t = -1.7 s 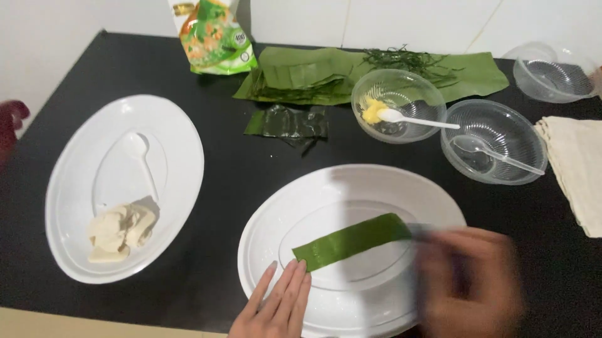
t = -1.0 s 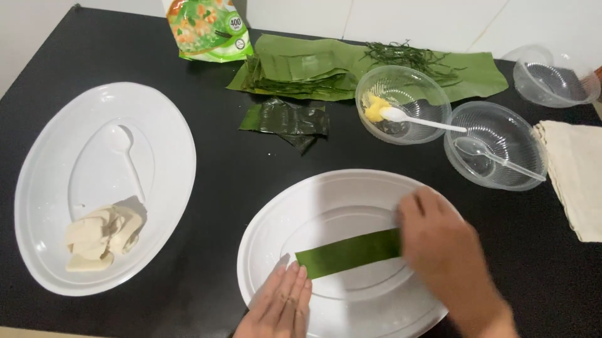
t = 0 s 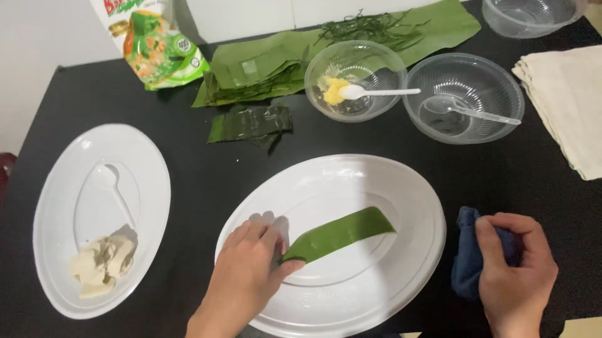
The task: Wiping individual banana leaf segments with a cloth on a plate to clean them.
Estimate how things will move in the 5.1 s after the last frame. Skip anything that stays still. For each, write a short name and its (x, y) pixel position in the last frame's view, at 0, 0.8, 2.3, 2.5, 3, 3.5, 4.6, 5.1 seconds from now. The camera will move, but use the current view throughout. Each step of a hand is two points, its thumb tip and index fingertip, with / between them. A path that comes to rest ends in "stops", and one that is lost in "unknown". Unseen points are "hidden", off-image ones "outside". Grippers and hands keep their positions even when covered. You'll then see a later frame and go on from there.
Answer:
blue cloth: (473, 253) (487, 258) (459, 259) (459, 261) (453, 255) (447, 245) (457, 261) (456, 265)
narrow green banana leaf strip: (339, 235) (321, 242) (326, 231) (330, 233) (237, 44) (251, 61) hidden hidden
dark banana leaf piece: (257, 123) (257, 123) (257, 123) (257, 123) (257, 123) (257, 123) (274, 124) (224, 80)
left hand: (300, 265)/(279, 260) (298, 307)/(292, 278) (308, 263)/(287, 258) (306, 255)/(302, 250) (212, 42)/(218, 48) (222, 80)/(235, 69) (287, 129)/(287, 129) (191, 71)/(205, 78)
right hand: (485, 222)/(491, 222) (523, 234)/(527, 240) (474, 227)/(477, 227) (472, 227)/(473, 227) (466, 226)/(469, 227) (455, 220)/(456, 222) (462, 231)/(460, 231) (463, 233)/(460, 232)

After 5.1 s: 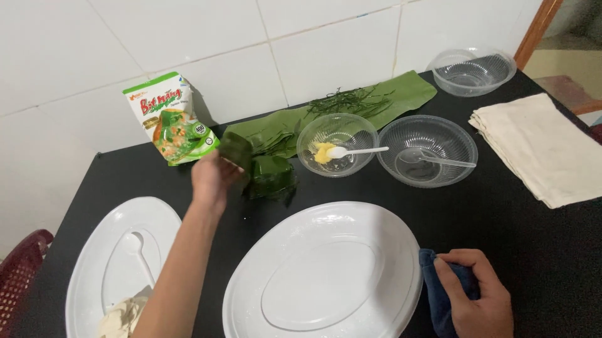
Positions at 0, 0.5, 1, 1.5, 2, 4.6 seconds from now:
blue cloth: (440, 291) (440, 290) (434, 291) (431, 286) (265, 278) outside
dark banana leaf piece: (236, 153) (212, 145) (310, 296) (307, 285) (319, 281) (320, 296)
left hand: (212, 150)/(223, 154) (195, 149)/(194, 147) (341, 260)/(338, 263) (302, 324)/(289, 273) (287, 317)/(288, 317) outside/(384, 281)
right hand: (441, 261)/(439, 261) (441, 261)/(440, 261) (434, 261)/(434, 260) (444, 255)/(447, 254) (274, 299)/(267, 287) (551, 305)/(546, 307)

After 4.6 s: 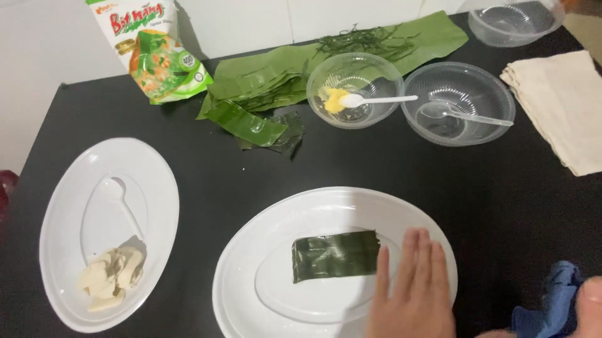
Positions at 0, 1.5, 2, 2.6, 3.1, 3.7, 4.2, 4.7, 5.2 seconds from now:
blue cloth: (553, 305) (470, 231) (467, 230) (446, 217) (445, 222) (454, 240) (288, 224) (285, 223) (348, 205)
dark banana leaf piece: (336, 255) (334, 251) (343, 247) (334, 184) (309, 246) (283, 264) (305, 254) (287, 256) (310, 252)
left hand: (470, 313)/(411, 242) (304, 250)/(286, 245) (309, 231)/(312, 228) (306, 229)/(306, 230) (287, 283)/(287, 289) (248, 305)/(260, 287) (269, 302)/(274, 277) (272, 293)/(268, 272) (281, 296)/(276, 280)
right hand: (575, 273)/(565, 273) (487, 198)/(488, 197) (482, 201)/(480, 200) (407, 231)/(442, 200) (417, 223)/(441, 205) (466, 226)/(482, 216) (313, 250)/(301, 239) (269, 258)/(266, 254) (346, 224)/(354, 227)

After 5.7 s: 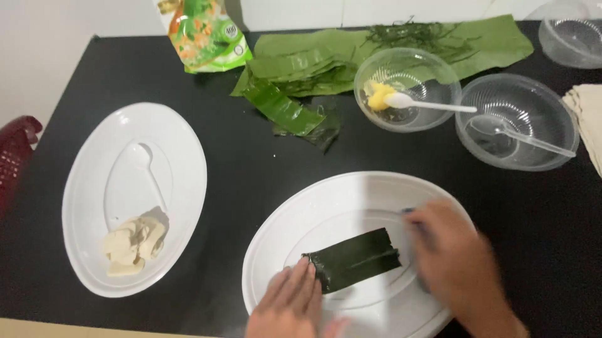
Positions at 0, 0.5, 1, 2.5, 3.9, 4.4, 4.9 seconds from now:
blue cloth: (416, 225) (514, 268) (511, 266) (488, 250) (476, 240) hidden hidden
dark banana leaf piece: (353, 260) (356, 258) (338, 200) (284, 59) (296, 60) (287, 58) (300, 66)
left hand: (336, 300)/(315, 281) (336, 261)/(319, 253) (320, 183)/(308, 206) (266, 35)/(249, 38) (320, 43)/(326, 48) (354, 34)/(335, 37) (316, 2)/(298, 31)
right hand: (430, 227)/(432, 221) (519, 240)/(525, 246) (511, 240)/(521, 245) (488, 236)/(498, 239) (480, 240)/(482, 238) unknown

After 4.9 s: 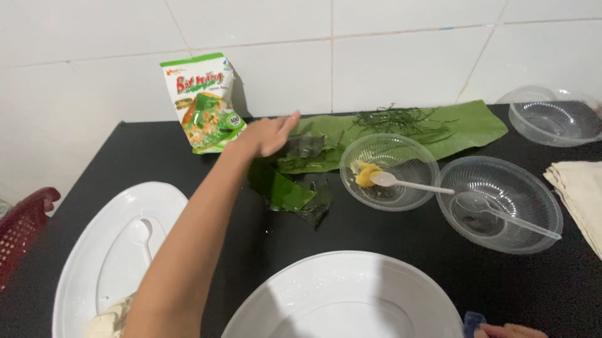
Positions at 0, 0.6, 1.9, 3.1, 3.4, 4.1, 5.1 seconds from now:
blue cloth: hidden (471, 327) outside outside outside (323, 313) outside
wide glossy green banana leaf piece: (280, 186) (272, 193) outside outside outside outside outside
left hand: (298, 111)/(287, 128) (246, 157)/(221, 174) (275, 245)/(274, 234) outside outside outside outside

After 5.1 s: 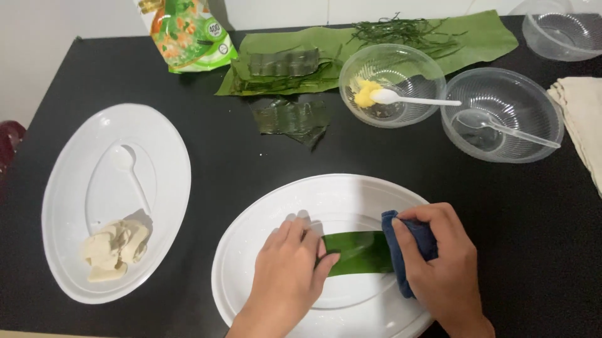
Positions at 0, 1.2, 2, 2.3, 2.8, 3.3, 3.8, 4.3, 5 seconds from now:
blue cloth: (409, 249) hidden (484, 270) (480, 272) (478, 273) (476, 270) (448, 263) (277, 274) (287, 268)
wide glossy green banana leaf piece: (357, 253) (323, 251) (340, 269) (330, 289) (339, 269) (325, 271) (300, 264) (307, 255) (304, 246)
left hand: (334, 252)/(317, 247) (298, 255)/(284, 267) (326, 284)/(325, 274) (292, 317)/(299, 310) (300, 299)/(294, 301) outside/(293, 288) (266, 316)/(279, 288) (265, 313)/(271, 291) (266, 298)/(268, 281)
right hand: (398, 224)/(400, 223) (367, 231)/(361, 221) (500, 241)/(502, 239) (497, 244)/(500, 242) (492, 242)/(494, 240) (476, 244)/(493, 239) (447, 264)/(452, 231) (261, 296)/(250, 271) (306, 265)/(284, 251)

